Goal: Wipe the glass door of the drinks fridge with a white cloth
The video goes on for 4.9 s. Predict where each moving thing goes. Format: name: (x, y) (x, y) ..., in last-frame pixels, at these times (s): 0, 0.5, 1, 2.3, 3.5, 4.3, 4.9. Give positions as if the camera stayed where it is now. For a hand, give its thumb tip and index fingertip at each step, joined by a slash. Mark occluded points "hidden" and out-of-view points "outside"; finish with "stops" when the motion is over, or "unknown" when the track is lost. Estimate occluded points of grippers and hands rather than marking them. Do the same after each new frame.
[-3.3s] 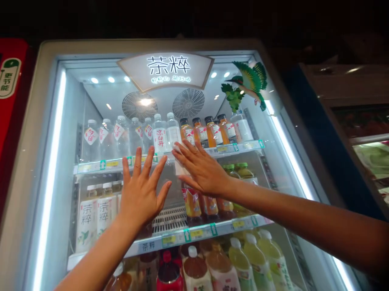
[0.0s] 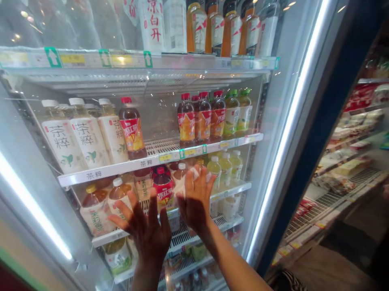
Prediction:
white cloth: (191, 181) (231, 163) (270, 156) (153, 176) (235, 166) (251, 157) (192, 151)
left hand: (160, 208)/(154, 193) (205, 187)/(215, 169) (220, 180)/(235, 161) (136, 219)/(128, 203) (201, 184)/(212, 165) (212, 182)/(228, 162) (159, 187)/(163, 166)
right hand: (177, 196)/(185, 175) (224, 174)/(239, 155) (257, 158)/(276, 139) (150, 194)/(150, 173) (222, 168)/(232, 148) (239, 161)/(254, 141) (184, 165)/(193, 141)

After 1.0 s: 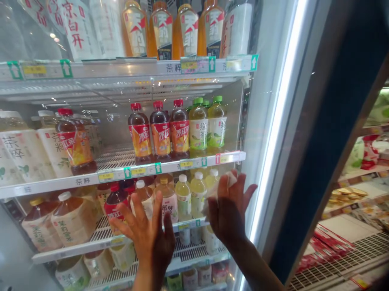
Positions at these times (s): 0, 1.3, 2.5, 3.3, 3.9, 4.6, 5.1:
white cloth: (221, 189) (60, 203) (164, 201) (188, 190) (95, 180) (48, 190) (127, 199)
left hand: (162, 210)/(159, 195) (49, 247)/(13, 235) (129, 215)/(117, 201) (144, 215)/(139, 199) (72, 215)/(39, 200) (31, 226)/outside (94, 211)/(70, 197)
right hand: (213, 189)/(226, 168) (62, 222)/(43, 203) (159, 198)/(153, 179) (183, 191)/(185, 171) (99, 193)/(79, 172) (48, 208)/(29, 186) (131, 197)/(116, 177)

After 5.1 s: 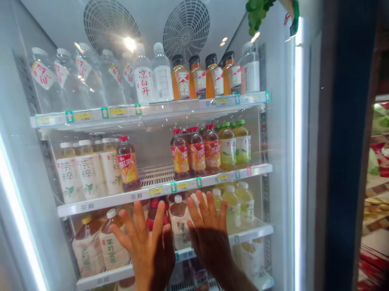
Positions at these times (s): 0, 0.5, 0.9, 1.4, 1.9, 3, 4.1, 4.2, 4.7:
white cloth: (196, 208) (259, 172) (255, 166) (205, 179) (121, 216) (194, 204) (211, 138) (195, 123) (98, 157)
left hand: (161, 221)/(162, 204) (226, 207)/(236, 186) (216, 203)/(228, 183) (161, 217)/(164, 196) (98, 232)/(89, 210) (168, 217)/(170, 196) (182, 181)/(190, 153) (167, 179)/(173, 149) (91, 187)/(77, 155)
right hand: (191, 208)/(190, 188) (252, 186)/(262, 165) (248, 182)/(261, 160) (196, 194)/(201, 172) (117, 214)/(110, 191) (190, 205)/(183, 186) (208, 152)/(193, 134) (193, 144)/(178, 121) (109, 159)/(83, 142)

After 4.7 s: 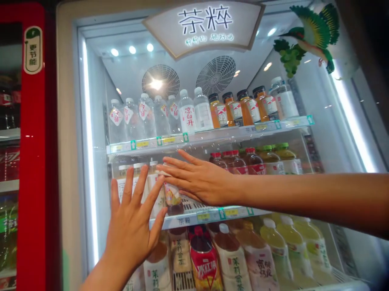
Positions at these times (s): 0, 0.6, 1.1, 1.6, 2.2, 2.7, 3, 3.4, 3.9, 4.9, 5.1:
white cloth: (170, 178) (176, 176) (267, 143) (313, 125) (312, 162) (271, 269) (234, 266) outside (258, 263) outside outside
left hand: (163, 206)/(164, 177) (168, 206)/(167, 178) (253, 191)/(260, 160) (311, 170)/(325, 139) (271, 208)/(283, 177) (212, 277)/(212, 249) (191, 285)/(187, 256) outside/(180, 274) outside/(213, 275) (319, 276)/(345, 252) (320, 279)/(345, 254)
right hand: (178, 180)/(158, 165) (186, 182)/(166, 166) (269, 160)/(250, 142) (312, 135)/(298, 112) (289, 188)/(310, 150) (250, 268)/(264, 235) (220, 283)/(232, 251) outside/(215, 262) (253, 285)/(243, 253) (384, 259)/outside (386, 254)/outside

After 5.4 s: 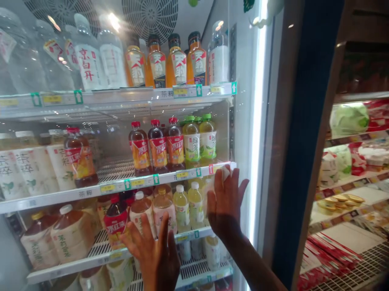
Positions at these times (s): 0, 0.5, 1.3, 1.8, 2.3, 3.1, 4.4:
white cloth: (218, 183) (140, 214) (61, 241) (127, 201) (203, 193) (193, 199) (7, 135)
left hand: (164, 232)/(166, 217) (108, 248)/(95, 233) unknown
right hand: (212, 199)/(220, 181) (138, 221)/(132, 205) (64, 240)/(52, 217) (122, 215)/(112, 194) (192, 199)/(201, 178) (181, 194)/(192, 169) (8, 156)/outside

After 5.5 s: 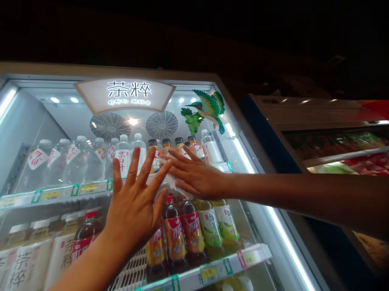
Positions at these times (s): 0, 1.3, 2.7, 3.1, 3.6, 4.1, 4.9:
white cloth: (176, 175) (180, 168) (73, 190) (120, 177) (185, 204) (208, 189) outside
left hand: (164, 189)/(171, 161) (167, 181)/(170, 154) (34, 206)/(21, 172) (78, 202)/(71, 169) (148, 195)/(150, 165) (171, 219)/(172, 186) outside
right hand: (174, 170)/(162, 153) (179, 168)/(165, 149) (63, 209)/(54, 175) (106, 211)/(98, 173) (181, 217)/(166, 174) (202, 231)/(191, 183) outside/(124, 276)

